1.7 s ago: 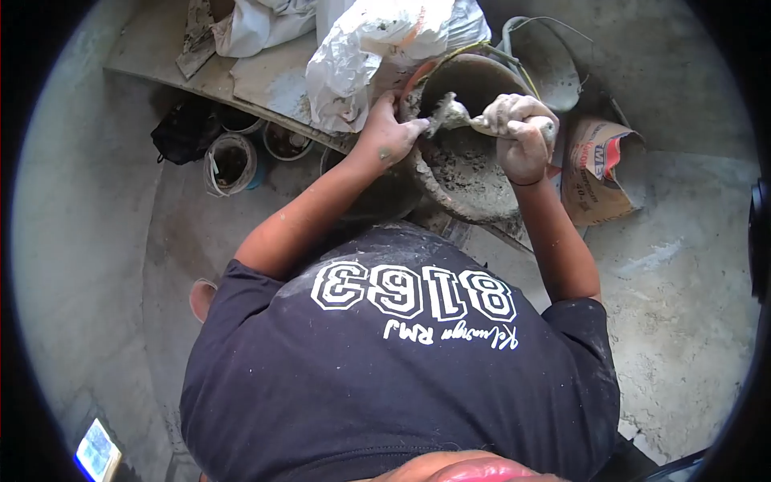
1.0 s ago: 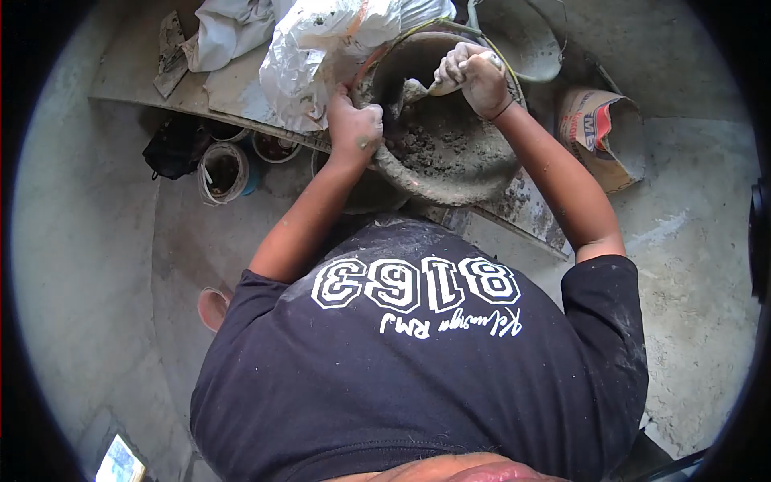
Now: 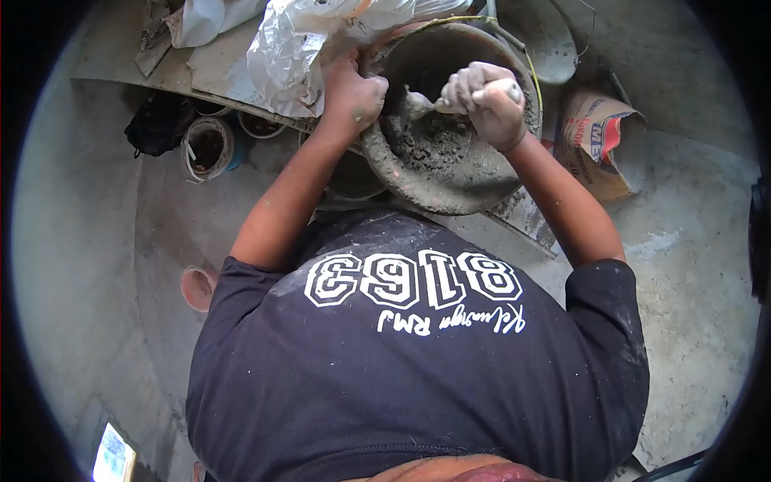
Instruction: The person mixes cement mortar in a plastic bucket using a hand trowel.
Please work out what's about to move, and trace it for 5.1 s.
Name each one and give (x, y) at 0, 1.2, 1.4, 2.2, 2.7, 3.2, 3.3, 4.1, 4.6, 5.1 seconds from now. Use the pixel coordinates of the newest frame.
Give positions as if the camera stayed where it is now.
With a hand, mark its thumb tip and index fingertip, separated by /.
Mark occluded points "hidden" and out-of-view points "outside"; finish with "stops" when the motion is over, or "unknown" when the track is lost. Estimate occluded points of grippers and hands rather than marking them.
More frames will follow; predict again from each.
hand trowel with wooden handle: (426, 106) (455, 139) (501, 147) (452, 65) (480, 149) (423, 85) (429, 69) (436, 71) (475, 127) (432, 122)
left hand: (382, 77)/(377, 48) (388, 80)/(386, 56) (388, 82)/(387, 55) stops
right hand: (481, 97)/(480, 97) (503, 159)/(502, 163) (550, 167)/(549, 165) (490, 52)/(483, 62) (533, 171)/(530, 176) (441, 49)/(439, 59) (456, 28)/(453, 37) (467, 50)/(461, 55) (518, 107)/(515, 122) (451, 102)/(448, 111)

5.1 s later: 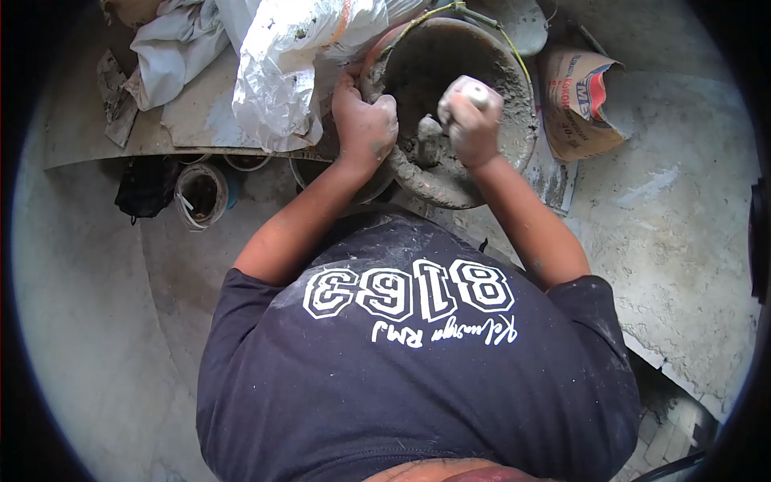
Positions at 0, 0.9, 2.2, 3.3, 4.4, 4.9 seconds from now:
hand trowel with wooden handle: (434, 127) (448, 115) (451, 111) (458, 71) (419, 73) (481, 83)
right hand: (448, 102)/(446, 112) (448, 95)/(454, 102) (498, 110)/(500, 117) (500, 73)/(499, 76) (453, 19)/(452, 28) (495, 65)/(500, 70)

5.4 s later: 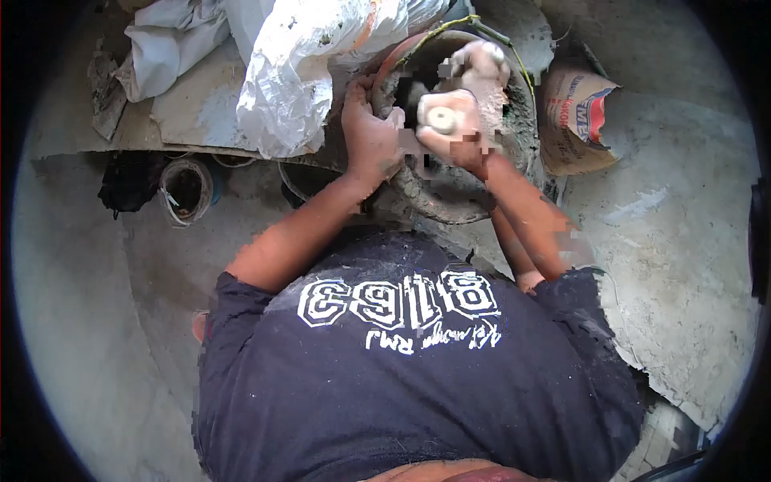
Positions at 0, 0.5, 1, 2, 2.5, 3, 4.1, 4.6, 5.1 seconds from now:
hand trowel with wooden handle: (431, 123) (453, 74) (492, 141) (448, 123) (515, 141) (459, 96) (423, 79) (444, 87) (487, 155)
right hand: (424, 114)/(435, 110) (500, 61)/(494, 69) (535, 134)/(532, 145) (497, 127)/(500, 132) (573, 145)/(574, 150) (504, 89)/(502, 97) (465, 31)/(464, 40) (472, 73)/(476, 80) (511, 155)/(516, 152)

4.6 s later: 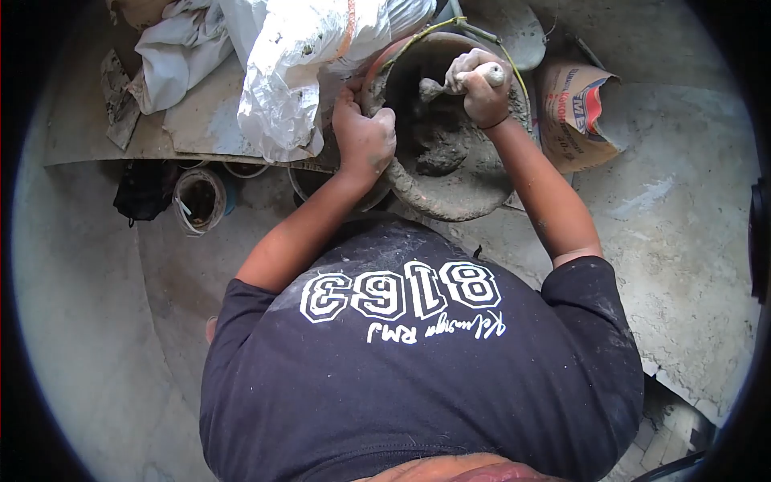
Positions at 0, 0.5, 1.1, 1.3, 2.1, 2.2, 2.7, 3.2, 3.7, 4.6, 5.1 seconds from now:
hand trowel with wooden handle: (436, 89) (480, 152) (444, 151) (421, 120) (427, 108) (464, 134) (490, 155) (419, 110) (448, 84) (471, 178) (440, 165)
left hand: (383, 108)/(372, 87) (390, 105)/(380, 79) (390, 105)/(378, 84) (387, 107)/(373, 74) (372, 100)/(365, 69) (379, 100)/(368, 67) (380, 106)/(371, 80) (387, 105)/(378, 79) (390, 106)/(384, 77) (389, 105)/(380, 92) (390, 108)/(380, 94)
right hand: (462, 75)/(466, 81) (504, 151)/(508, 147) (468, 127)/(469, 132) (434, 70)/(428, 85) (417, 65)/(419, 73) (474, 101)/(475, 116) (509, 149)/(512, 161) (423, 60)/(423, 76) (503, 76)/(495, 88) (510, 183)/(504, 199) (485, 171)/(482, 183)

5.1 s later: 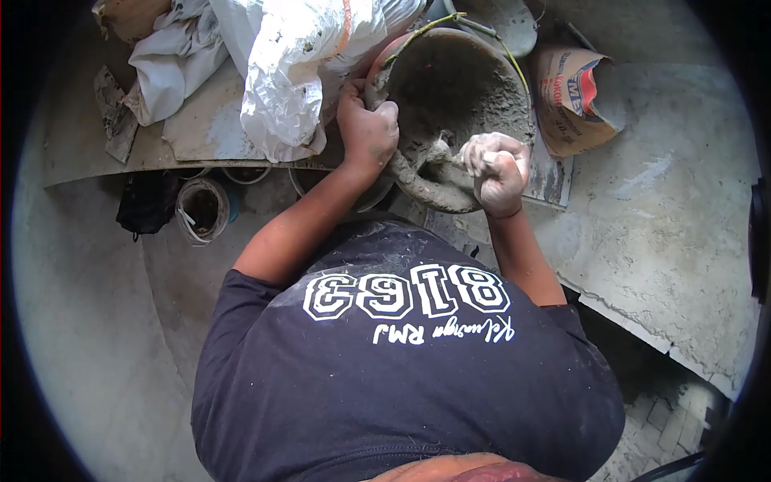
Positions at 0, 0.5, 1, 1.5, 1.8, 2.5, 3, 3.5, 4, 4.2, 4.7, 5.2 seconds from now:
hand trowel with wooden handle: (445, 153) (440, 80) (452, 74) (466, 145) (444, 86) (478, 161) (464, 89) (472, 136) (453, 107) (446, 109) (463, 127) (531, 167)
right hand: (489, 156)/(487, 168) (491, 36)/(487, 43) (496, 71)/(486, 80) (517, 153)/(510, 165) (509, 105)/(499, 114) (520, 176)/(518, 187) (520, 107)/(515, 115) (520, 152)/(519, 155) (528, 127)/(520, 127) (516, 126)/(513, 127) (509, 129)/(507, 132) (578, 190)/(575, 188)

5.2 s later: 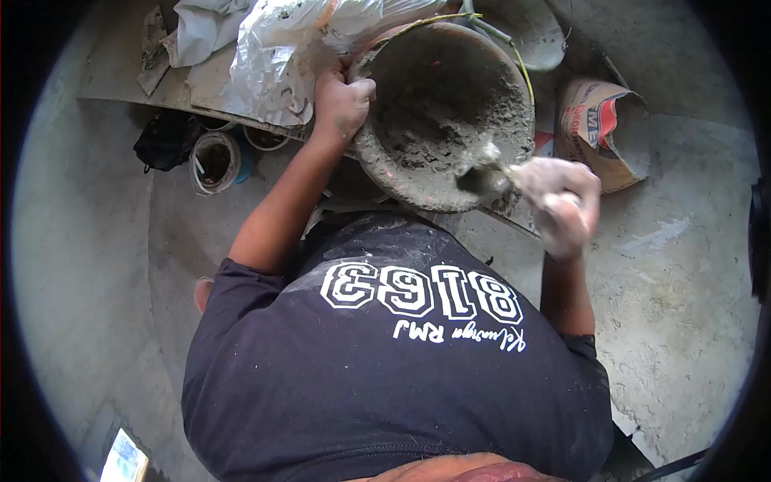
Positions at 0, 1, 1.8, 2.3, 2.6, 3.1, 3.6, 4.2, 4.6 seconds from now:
hand trowel with wooden handle: (498, 166) (461, 120) (490, 85) (476, 92) (482, 82) (512, 98) (521, 135) (519, 148) (521, 146)
mortar-coated plastic bucket with yellow handle: (441, 116) (434, 110) (436, 99) (435, 100) (436, 100) (442, 101) stops
right hand: (550, 204)/(551, 204) (506, 114)/(499, 124) (614, 138)/(598, 137) (545, 95)/(533, 102) (534, 84)/(523, 92) (583, 96)/(568, 97) (581, 176)/(582, 193) (533, 204)/(539, 184) (547, 189)/(558, 187)

